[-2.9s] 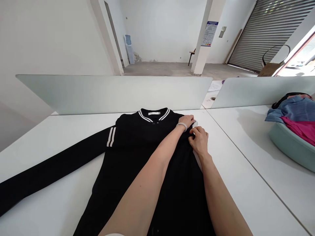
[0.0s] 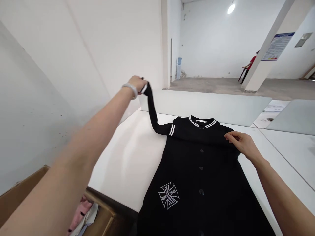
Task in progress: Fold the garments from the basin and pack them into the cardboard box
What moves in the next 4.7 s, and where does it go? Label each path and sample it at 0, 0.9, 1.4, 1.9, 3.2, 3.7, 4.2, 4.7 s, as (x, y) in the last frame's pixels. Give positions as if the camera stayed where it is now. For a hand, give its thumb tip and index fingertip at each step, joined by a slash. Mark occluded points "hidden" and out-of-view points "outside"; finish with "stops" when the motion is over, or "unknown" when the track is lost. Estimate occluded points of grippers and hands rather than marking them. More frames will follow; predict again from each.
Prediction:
black button-front dress with white-striped trim: (199, 172) (200, 184) (200, 184) (200, 184) (200, 168) stops
left hand: (147, 84)/(146, 86) outside unknown
right hand: (226, 136)/(225, 138) (191, 215)/(196, 227) outside (188, 201)/(181, 199) unknown

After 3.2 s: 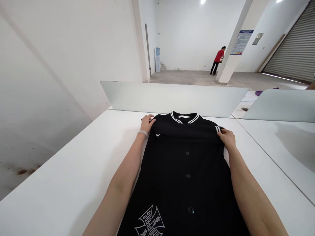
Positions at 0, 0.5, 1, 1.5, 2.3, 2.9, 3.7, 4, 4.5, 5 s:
black button-front dress with white-striped trim: (187, 174) (187, 174) (187, 174) (187, 175) (182, 171) (176, 178) (187, 174) (187, 174) (187, 175) (187, 186)
left hand: (154, 119)/(155, 118) (157, 138)/(161, 134) (149, 122)/(151, 124) (152, 122)/(154, 122) (154, 137)/(159, 136) (156, 139)/(157, 142) (158, 137)/(161, 130) (157, 138)/(160, 131) (161, 140)/(162, 131) (171, 162)/(178, 156)

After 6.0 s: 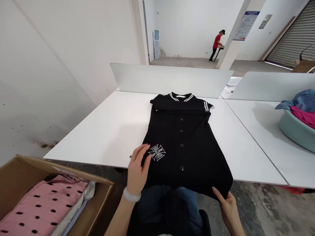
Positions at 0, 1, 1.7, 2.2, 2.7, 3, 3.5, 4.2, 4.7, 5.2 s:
black button-front dress with white-striped trim: (182, 144) (182, 148) (182, 155) (185, 127) (182, 116) (182, 118) (182, 120) (182, 116) stops
left hand: (150, 155)/(151, 146) (144, 185)/(143, 179) (136, 178)/(141, 172) (147, 108)/(153, 106) (158, 88)/(162, 89) (159, 89)/(159, 89) (159, 94)/(157, 98) (152, 99)/(152, 100) (156, 102)/(156, 106) (153, 106)/(153, 108)
right hand: (213, 188)/(213, 184) (217, 209)/(213, 196) (255, 189)/(235, 184) (237, 113)/(230, 117) (206, 90)/(200, 90) (203, 94)/(203, 94) (201, 98)/(202, 101) (207, 103)/(207, 106) (207, 110)/(208, 113) (209, 111)/(208, 114)

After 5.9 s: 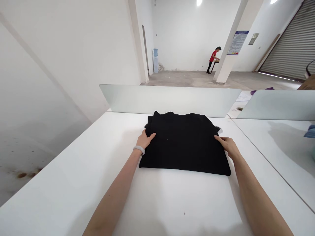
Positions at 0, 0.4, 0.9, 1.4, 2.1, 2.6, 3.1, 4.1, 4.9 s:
black button-front dress with white-striped trim: (184, 142) (184, 142) (184, 142) (185, 143) (185, 143) (185, 143) (175, 141) (162, 139) (162, 147)
left hand: (155, 132)/(148, 131) (155, 133)/(151, 134) (155, 133)/(151, 133) (156, 134)/(150, 131) (156, 134)/(148, 130) (156, 134)/(148, 130) (152, 132)/(151, 130) (149, 133)/(150, 132) (157, 162)/(155, 164)
right hand: (215, 136)/(215, 141) (214, 136)/(214, 138) (213, 137)/(214, 139) (213, 137)/(214, 140) (212, 138)/(213, 139) (213, 138)/(213, 139) (191, 120)/(190, 114) (157, 162)/(149, 157) (155, 118)/(158, 116)

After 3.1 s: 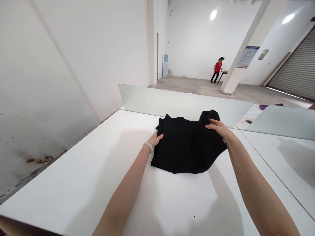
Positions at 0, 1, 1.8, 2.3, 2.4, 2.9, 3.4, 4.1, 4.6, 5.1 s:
black button-front dress with white-striped trim: (187, 144) (175, 141) (173, 148) (166, 148) (166, 147) (166, 145) (170, 157) (173, 161) stops
left hand: (165, 134)/(163, 132) (162, 134)/(162, 133) (169, 162)/(167, 164) (154, 162)/(163, 151) (159, 162)/(167, 154) (158, 171)/(161, 154) (163, 187)/(167, 174) (182, 213)/(174, 185) (183, 206)/(180, 179) (181, 202)/(182, 182)
right hand: (205, 126)/(204, 120) (170, 162)/(162, 157) (168, 120)/(170, 119) (156, 124)/(158, 127) (156, 123)/(157, 127) (170, 179)/(173, 159) (199, 185)/(183, 167) (187, 146)/(183, 146) (161, 125)/(162, 128) (159, 125)/(160, 126)

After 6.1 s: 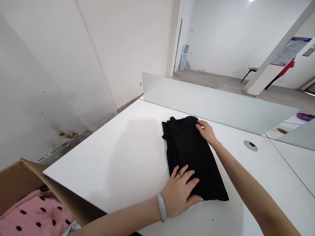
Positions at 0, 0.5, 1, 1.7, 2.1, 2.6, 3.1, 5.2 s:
black button-front dress with white-striped trim: (191, 156) (193, 166) (198, 183) outside hidden outside outside outside
left hand: (202, 198)/(199, 178) (184, 151)/(178, 142) (190, 173)/(175, 152) unknown
right hand: (195, 124)/(195, 122) (200, 144)/(204, 148) (206, 153)/(204, 155) (150, 191)/(149, 171) outside outside outside outside

